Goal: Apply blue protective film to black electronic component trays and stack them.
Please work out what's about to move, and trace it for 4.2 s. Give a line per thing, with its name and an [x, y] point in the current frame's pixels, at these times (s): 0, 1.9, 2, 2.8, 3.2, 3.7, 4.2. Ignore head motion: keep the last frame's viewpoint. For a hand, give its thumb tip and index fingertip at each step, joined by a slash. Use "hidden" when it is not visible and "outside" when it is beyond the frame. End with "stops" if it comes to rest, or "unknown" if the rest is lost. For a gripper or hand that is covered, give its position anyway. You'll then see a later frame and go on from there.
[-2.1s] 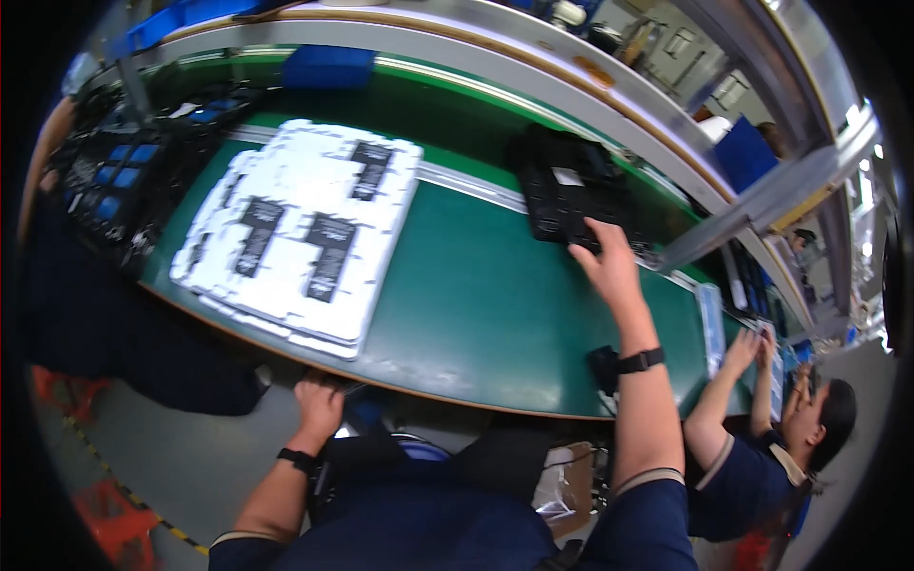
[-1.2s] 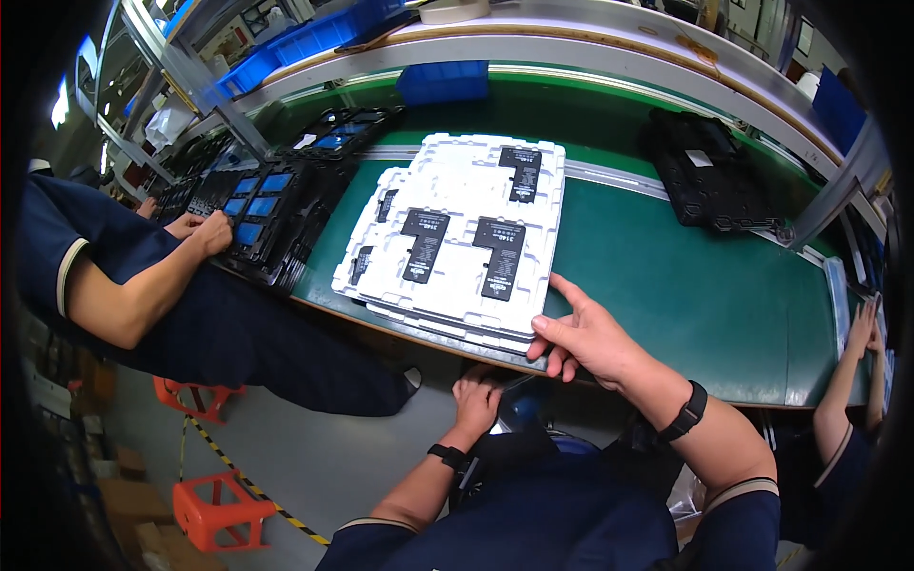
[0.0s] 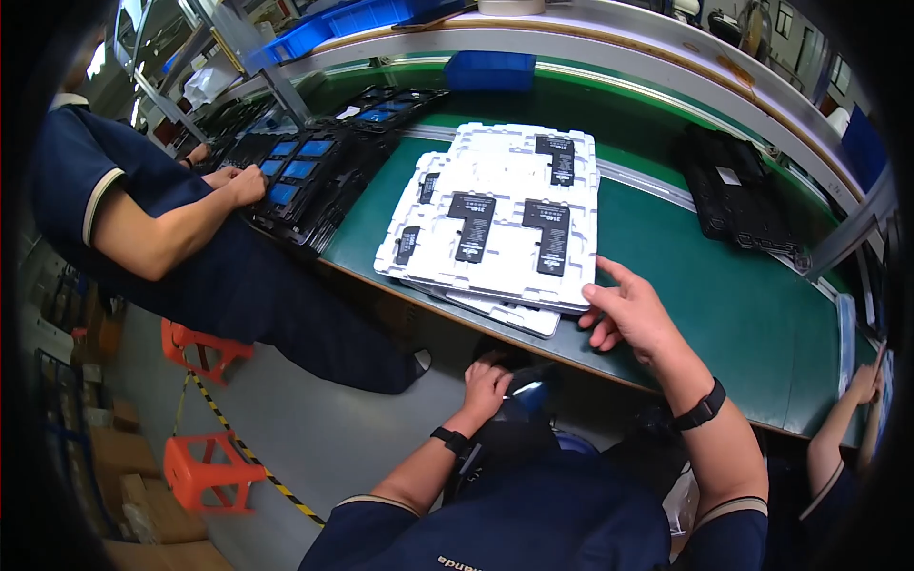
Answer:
white tray with three black batteries: [517, 207] [701, 344] [701, 344] [722, 334] [726, 346] [712, 341] [721, 340]
clear sheet with blue protective film: [527, 394] [585, 522] [583, 518] [569, 422] [568, 453] [558, 442] [531, 455]
left hand: [508, 378]/[504, 374] [634, 492]/[631, 492] [636, 486]/[633, 486] [606, 370]/[594, 380] [603, 412]/[596, 420] [592, 408]/[592, 416] [548, 389]/[561, 392]
right hand: [587, 289]/[593, 264] [785, 359]/[765, 339] [784, 356]/[765, 336] [766, 399]/[783, 372] [770, 378]/[780, 349] [772, 373]/[780, 351] [786, 376]/[788, 358]

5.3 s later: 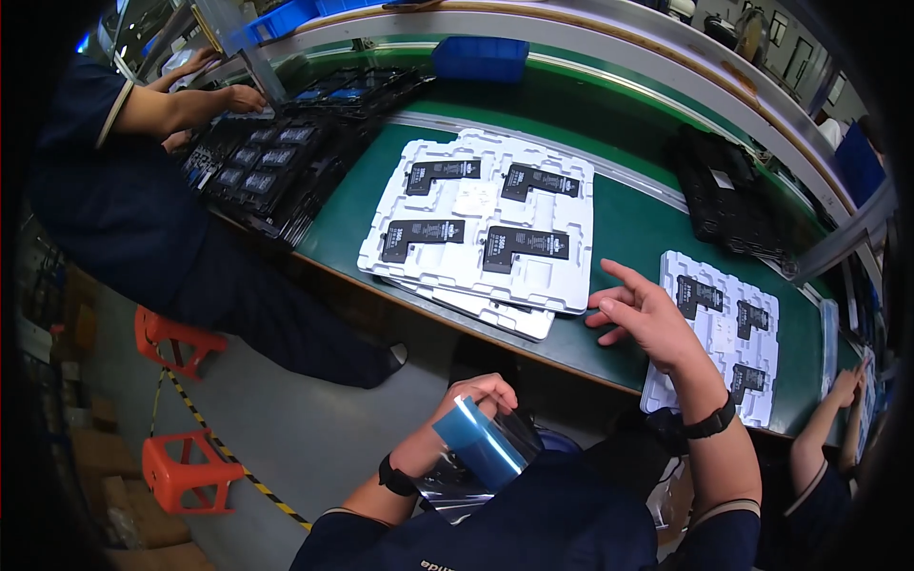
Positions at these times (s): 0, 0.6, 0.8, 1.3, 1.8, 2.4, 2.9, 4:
white tray stack with four black batteries: [478, 214] [479, 216] [479, 215] [515, 194] [649, 134] [667, 146] [605, 138] [536, 157]
clear sheet with blue protective film: [474, 455] [473, 448] [473, 447] [476, 450] [479, 457] [483, 457] [487, 453] [486, 437]
right hand: [604, 302]/[604, 267] [582, 279]/[585, 259] [578, 273]/[583, 256] [638, 247]/[621, 227] [763, 234]/[748, 235] [772, 247]/[760, 250] [705, 211]/[690, 198] [611, 204]/[605, 198]

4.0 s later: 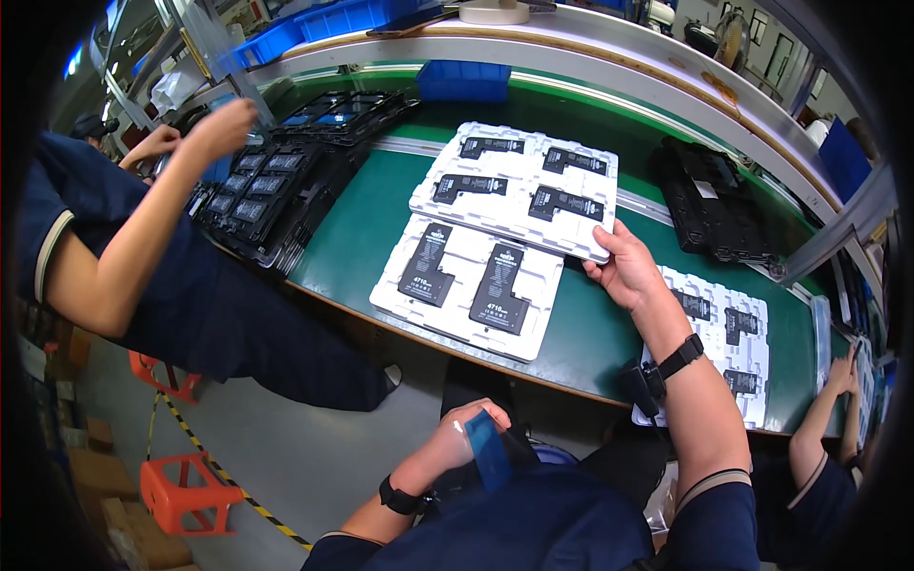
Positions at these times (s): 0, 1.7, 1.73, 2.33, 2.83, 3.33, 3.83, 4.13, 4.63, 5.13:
clear sheet with blue protective film: [483, 454] [490, 454] [490, 454] [509, 453] [515, 450] [521, 476] [532, 466] [540, 466] [520, 474] [497, 486]
left hand: [494, 421]/[503, 425] [499, 424]/[508, 426] [497, 422]/[509, 426] [510, 428]/[515, 425] [505, 426]/[512, 422] [522, 433]/[525, 429] [539, 436]/[541, 430] [530, 434]/[539, 417] [478, 470]/[487, 463] [476, 508]/[480, 496]
right hand: [595, 222]/[589, 215] [611, 292]/[626, 251] [611, 300]/[624, 254] [577, 426]/[563, 395] [570, 422]/[560, 395] [551, 469]/[544, 410] [561, 462]/[552, 425] [565, 462]/[555, 433] [546, 464]/[534, 441] [517, 473]/[499, 455]

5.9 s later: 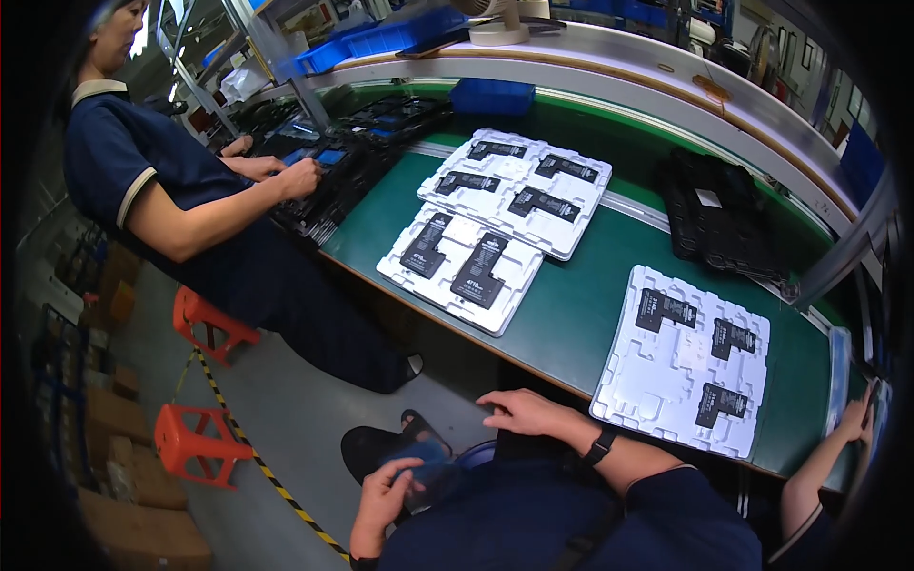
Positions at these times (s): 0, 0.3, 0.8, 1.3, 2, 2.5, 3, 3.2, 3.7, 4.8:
clear sheet with blue protective film: [418, 470] [351, 456] [392, 453] [412, 408] [455, 376] [449, 384] [423, 402] [413, 411] [400, 425] [383, 432]
left hand: [410, 474]/[418, 465] [353, 468]/[357, 453] [388, 465]/[386, 447] [412, 428]/[414, 408] [453, 396]/[463, 381] [446, 401]/[455, 386] [418, 419]/[424, 403] [407, 429]/[411, 413] [398, 436]/[399, 423] [382, 446]/[386, 437]
right hand: [485, 426]/[478, 403] [514, 415]/[510, 385] [510, 414]/[507, 386] [543, 421]/[551, 395] [586, 446]/[604, 424] [580, 440]/[601, 419] [549, 422]/[562, 399] [534, 415]/[541, 393] [525, 414]/[524, 389] [493, 415]/[489, 394]

